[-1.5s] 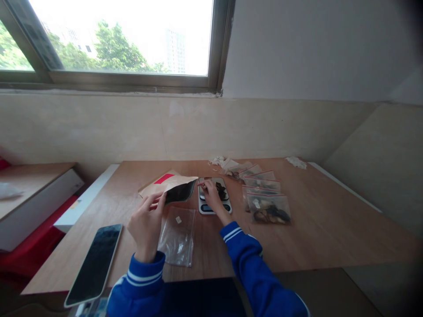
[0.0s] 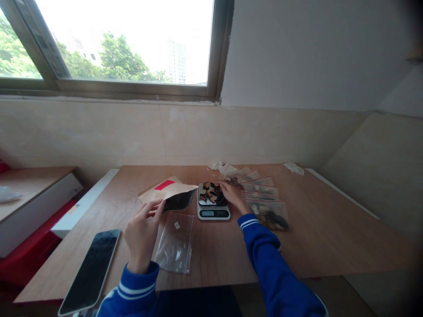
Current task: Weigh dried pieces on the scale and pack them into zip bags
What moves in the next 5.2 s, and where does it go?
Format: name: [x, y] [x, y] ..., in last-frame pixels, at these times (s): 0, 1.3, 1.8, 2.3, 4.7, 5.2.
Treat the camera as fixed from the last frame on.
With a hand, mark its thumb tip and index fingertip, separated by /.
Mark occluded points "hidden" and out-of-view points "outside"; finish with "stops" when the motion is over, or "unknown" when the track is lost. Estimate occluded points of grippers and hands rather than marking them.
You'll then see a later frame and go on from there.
brown paper pouch with red label: [169, 192] [175, 203] [173, 197] [172, 193] [174, 203] [173, 205]
left hand: [162, 203]/[162, 202] [174, 226]/[172, 221] [169, 218]/[167, 214] [160, 209]/[159, 208] [173, 230]/[171, 227] [174, 231]/[171, 230]

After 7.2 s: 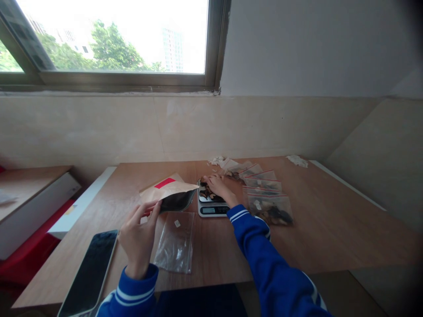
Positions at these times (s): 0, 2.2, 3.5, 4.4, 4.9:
brown paper pouch with red label: [169, 192] [167, 199] hidden [162, 181] [162, 181]
clear zip bag: [174, 241] [174, 241] [174, 241] [178, 236] [197, 232]
left hand: [159, 203]/[157, 205] [164, 221]/[162, 219] unknown
right hand: [208, 181]/[204, 181] [175, 219]/[166, 219] [236, 194]/[231, 194] [230, 219]/[225, 222] [206, 227]/[205, 239]

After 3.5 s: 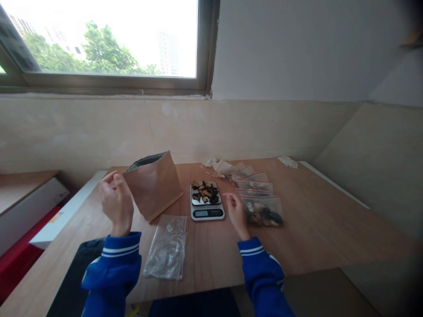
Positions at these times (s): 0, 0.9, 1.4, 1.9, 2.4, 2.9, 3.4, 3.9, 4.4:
clear zip bag: [167, 247] [170, 241] [188, 236] [190, 221] [190, 219] [190, 221] [186, 217] [180, 221] [181, 222]
bunch of dark dried pieces: [213, 195] [213, 195] [213, 195] [213, 195] [212, 193] [219, 189] [197, 208] [179, 219] [179, 217]
right hand: [228, 196]/[223, 196] [222, 222]/[217, 225] [197, 231]/[196, 243] [209, 201]/[213, 190] [209, 195]/[209, 189] [213, 189]/[214, 187] [191, 210]/[190, 199] [188, 197]/[190, 183] [201, 186]/[201, 186]

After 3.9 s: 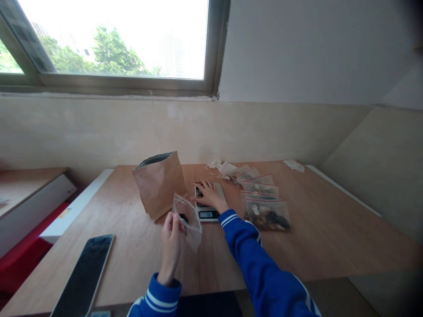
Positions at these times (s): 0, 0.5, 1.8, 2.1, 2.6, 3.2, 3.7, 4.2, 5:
clear zip bag: [188, 221] [189, 221] [190, 220] [192, 222] [187, 221] [189, 222] [196, 231] [200, 236] [196, 247]
bunch of dark dried pieces: [184, 218] [184, 217] [190, 227] [192, 230] [186, 229] [192, 230] [198, 233] [203, 239] [197, 253]
bunch of brown and tan dried slices: [201, 189] [208, 187] [190, 216] [193, 218] [186, 217] [188, 218] [193, 233] [198, 238] [193, 251]
left hand: [178, 212]/[180, 227] [180, 211]/[182, 226] [179, 210]/[182, 222] [181, 211]/[184, 223] [176, 210]/[179, 223] [176, 215]/[178, 224] [176, 221]/[174, 218] [179, 219]/[180, 220] [185, 230]/[187, 228]
right hand: [192, 198]/[194, 184] [206, 187]/[205, 187] [205, 190]/[203, 186] [203, 189]/[199, 185] [216, 197]/[214, 197] [201, 209]/[201, 197] [212, 219]/[203, 218] [224, 218]/[220, 217] [191, 228]/[189, 226]

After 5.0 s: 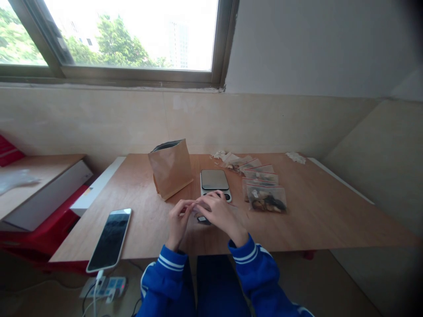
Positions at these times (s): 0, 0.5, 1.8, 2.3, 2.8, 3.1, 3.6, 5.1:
clear zip bag: [204, 217] [206, 218] [211, 217] [211, 216] [252, 213] [272, 212] [265, 202] [265, 202]
white-edged smartphone: [111, 240] [111, 240] [111, 240] [111, 240] [112, 232] [114, 230] [114, 231] [110, 247]
bunch of dark dried pieces: [205, 220] [208, 220] [211, 219] [214, 219] [238, 216] [252, 215] [270, 213] hidden
bunch of brown and tan dried slices: [202, 219] [204, 219] [209, 217] [208, 216] [232, 214] [246, 213] [266, 211] hidden
left hand: [194, 205]/[195, 205] [195, 207]/[198, 206] [195, 208]/[200, 208] [193, 208]/[198, 208] [131, 226]/[104, 224] [127, 229]/[102, 234] [128, 231]/[105, 234] [106, 247]/[106, 231]
right hand: [199, 204]/[197, 203] [201, 203]/[201, 207] [219, 205]/[217, 211] [234, 206]/[230, 213] unknown

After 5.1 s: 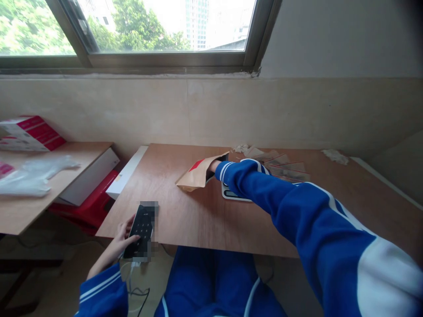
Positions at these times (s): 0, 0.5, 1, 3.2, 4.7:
brown paper pouch with red label: hidden hidden [198, 168] [191, 181] [206, 202]
white-edged smartphone: [141, 232] [142, 231] [141, 231] [142, 212] [141, 216]
left hand: [138, 231]/[136, 216] [136, 221]/[136, 215] [143, 217]/[138, 214] [151, 212]/[132, 200] [184, 210]/[185, 195]

